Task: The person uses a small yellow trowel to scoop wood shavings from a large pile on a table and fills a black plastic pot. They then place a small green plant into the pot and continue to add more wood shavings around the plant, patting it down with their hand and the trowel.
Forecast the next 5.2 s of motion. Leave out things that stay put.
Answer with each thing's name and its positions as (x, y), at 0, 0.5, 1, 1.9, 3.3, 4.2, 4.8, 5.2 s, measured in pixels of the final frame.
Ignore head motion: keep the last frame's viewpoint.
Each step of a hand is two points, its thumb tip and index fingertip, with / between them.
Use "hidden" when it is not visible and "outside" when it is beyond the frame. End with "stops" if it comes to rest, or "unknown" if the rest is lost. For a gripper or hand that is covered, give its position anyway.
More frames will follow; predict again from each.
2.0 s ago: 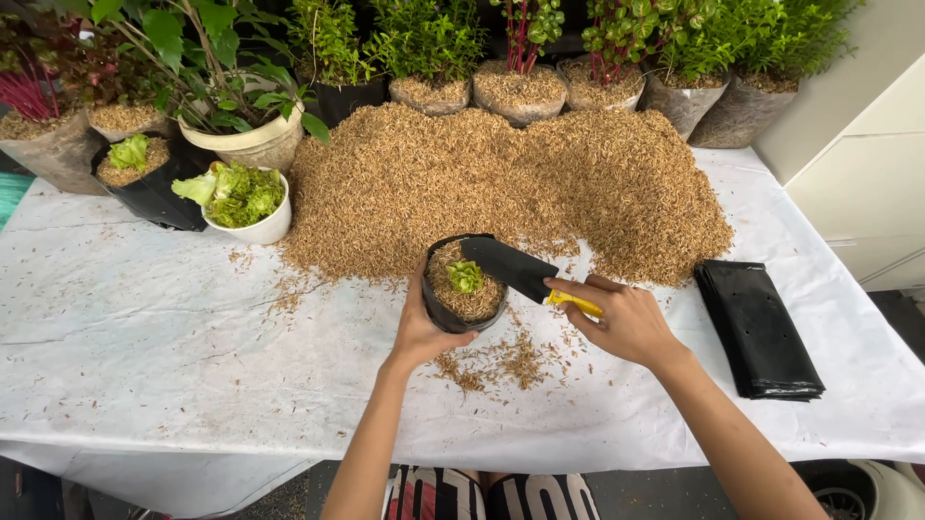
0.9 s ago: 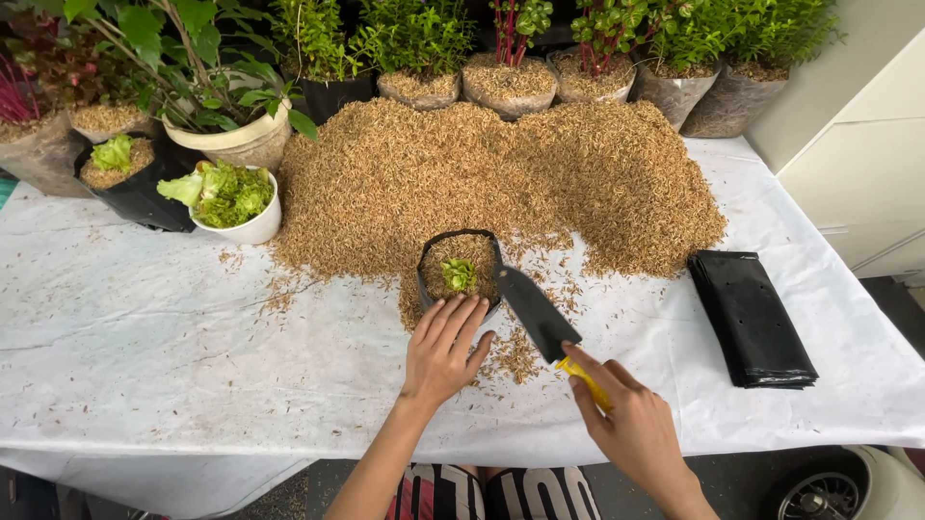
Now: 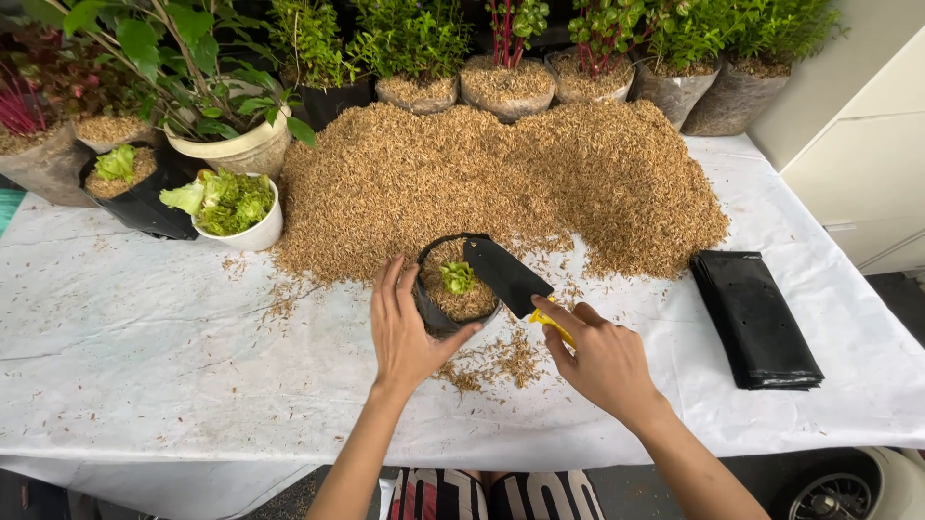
black trowel with yellow handle: (523, 292) (521, 289) (532, 328) (536, 305) (546, 344) (562, 323) (588, 319) (538, 303)
left hand: (482, 326)/(418, 266) (486, 336)/(408, 268) (486, 337)/(412, 278) (493, 345)/(404, 276) (442, 298)/(435, 245) (467, 291)/(434, 235) (422, 266)/(428, 237) (413, 268)/(420, 258)
right hand: (549, 330)/(532, 302) (555, 332)/(536, 304) (560, 376)/(547, 337) (565, 350)/(553, 313) (586, 382)/(560, 349) (596, 366)/(576, 328) (596, 352)/(584, 324) (511, 339)/(508, 333)

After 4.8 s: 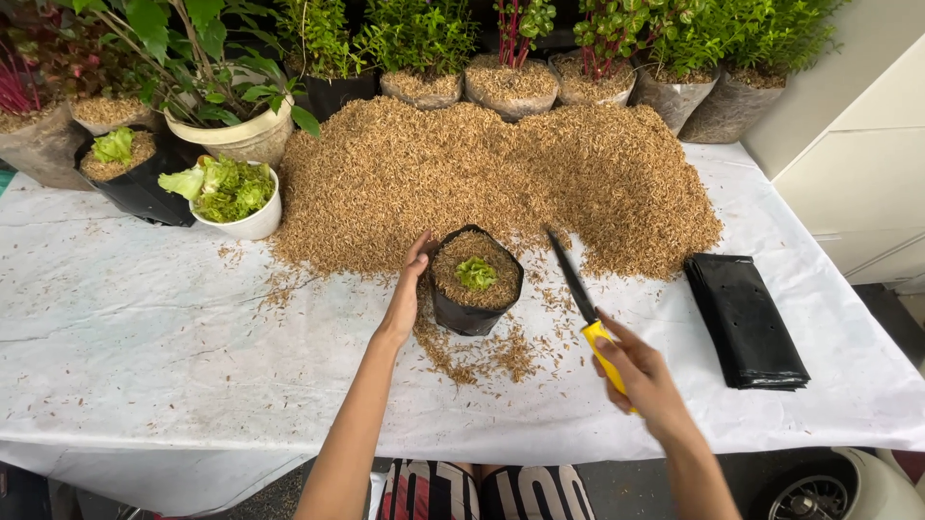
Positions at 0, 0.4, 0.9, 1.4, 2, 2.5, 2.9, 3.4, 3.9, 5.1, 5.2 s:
black trowel with yellow handle: (587, 313) (537, 297) (570, 265) (532, 341) (516, 331) (494, 314) (486, 314) (510, 335) (550, 336) (543, 312) (543, 319)
left hand: (424, 258)/(429, 230) (414, 260)/(420, 251) (435, 299)/(415, 285) (446, 284)/(428, 243) (441, 289)/(432, 245) (438, 289)/(432, 246) (436, 288)/(432, 247) (468, 261)/(425, 217) (466, 258)/(443, 216) (481, 256)/(456, 224) (481, 256)/(456, 224)
right hand: (594, 346)/(583, 319) (510, 333)/(506, 327) (556, 311)/(570, 294) (566, 382)/(555, 340) (542, 369)/(534, 330) (512, 359)/(512, 322) (502, 359)/(502, 320) (535, 377)/(530, 336) (577, 380)/(572, 338) (562, 356)/(559, 318) (563, 362)/(561, 324)

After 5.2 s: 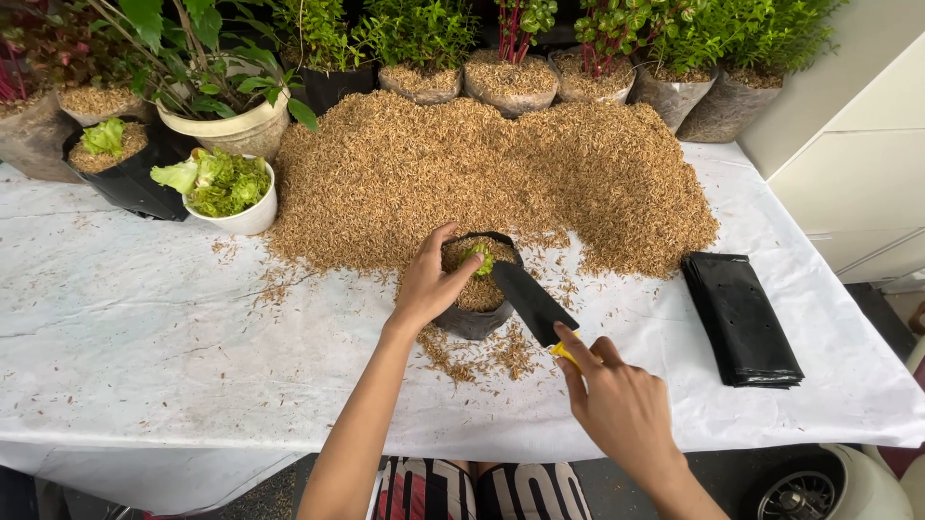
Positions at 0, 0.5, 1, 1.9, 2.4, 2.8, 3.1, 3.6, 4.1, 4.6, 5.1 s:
black trowel with yellow handle: (545, 318) (546, 330) (542, 328) (526, 327) (604, 332) (576, 277) (560, 242) (561, 245) (588, 321) (560, 302) (556, 290)
left hand: (483, 254)/(457, 222) (484, 254)/(458, 223) (483, 257)/(460, 225) (457, 246)/(457, 225) (491, 347)/(417, 285) (493, 334)/(424, 272) (480, 339)/(430, 263) (476, 345)/(411, 286) (488, 346)/(474, 306) (479, 352)/(473, 319) (471, 356)/(463, 325)
right hand: (565, 361)/(563, 323) (573, 374)/(566, 335) (568, 371)/(560, 331) (557, 372)/(549, 334) (628, 376)/(618, 337) (590, 306)/(584, 288) (565, 269)/(563, 249) (580, 277)/(575, 250) (623, 348)/(599, 318) (591, 321)/(563, 302) (593, 298)/(567, 291)

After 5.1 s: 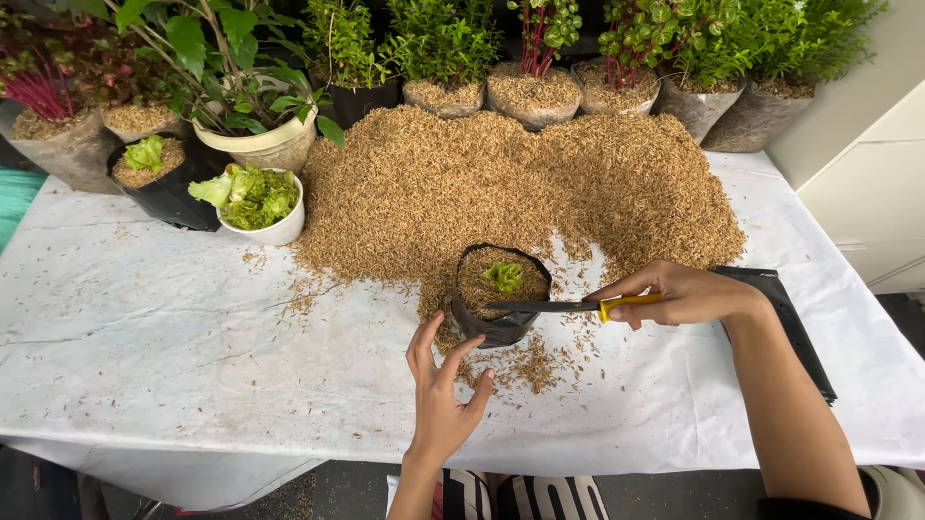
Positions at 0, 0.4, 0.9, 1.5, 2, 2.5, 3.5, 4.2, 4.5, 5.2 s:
black trowel with yellow handle: (575, 306) (573, 296) (570, 293) (584, 290) (545, 236) (560, 242) (560, 244) (578, 257) (559, 269) (547, 259)
left hand: (491, 371)/(483, 340) (485, 376)/(476, 345) (485, 379)/(468, 340) (507, 329)/(512, 317) (494, 337)/(500, 325) (494, 335)/(493, 323) (443, 277)/(453, 256) (460, 309)/(447, 280) (475, 321)/(447, 290) (499, 332)/(448, 294)
right hand: (613, 316)/(586, 307) (611, 305)/(591, 303) (612, 306)/(589, 300) (606, 310)/(594, 294) (560, 254)/(557, 236) (583, 262)/(573, 241) (590, 263)/(579, 253) (603, 289)/(596, 274) (588, 299)/(579, 282) (575, 287)/(563, 270)

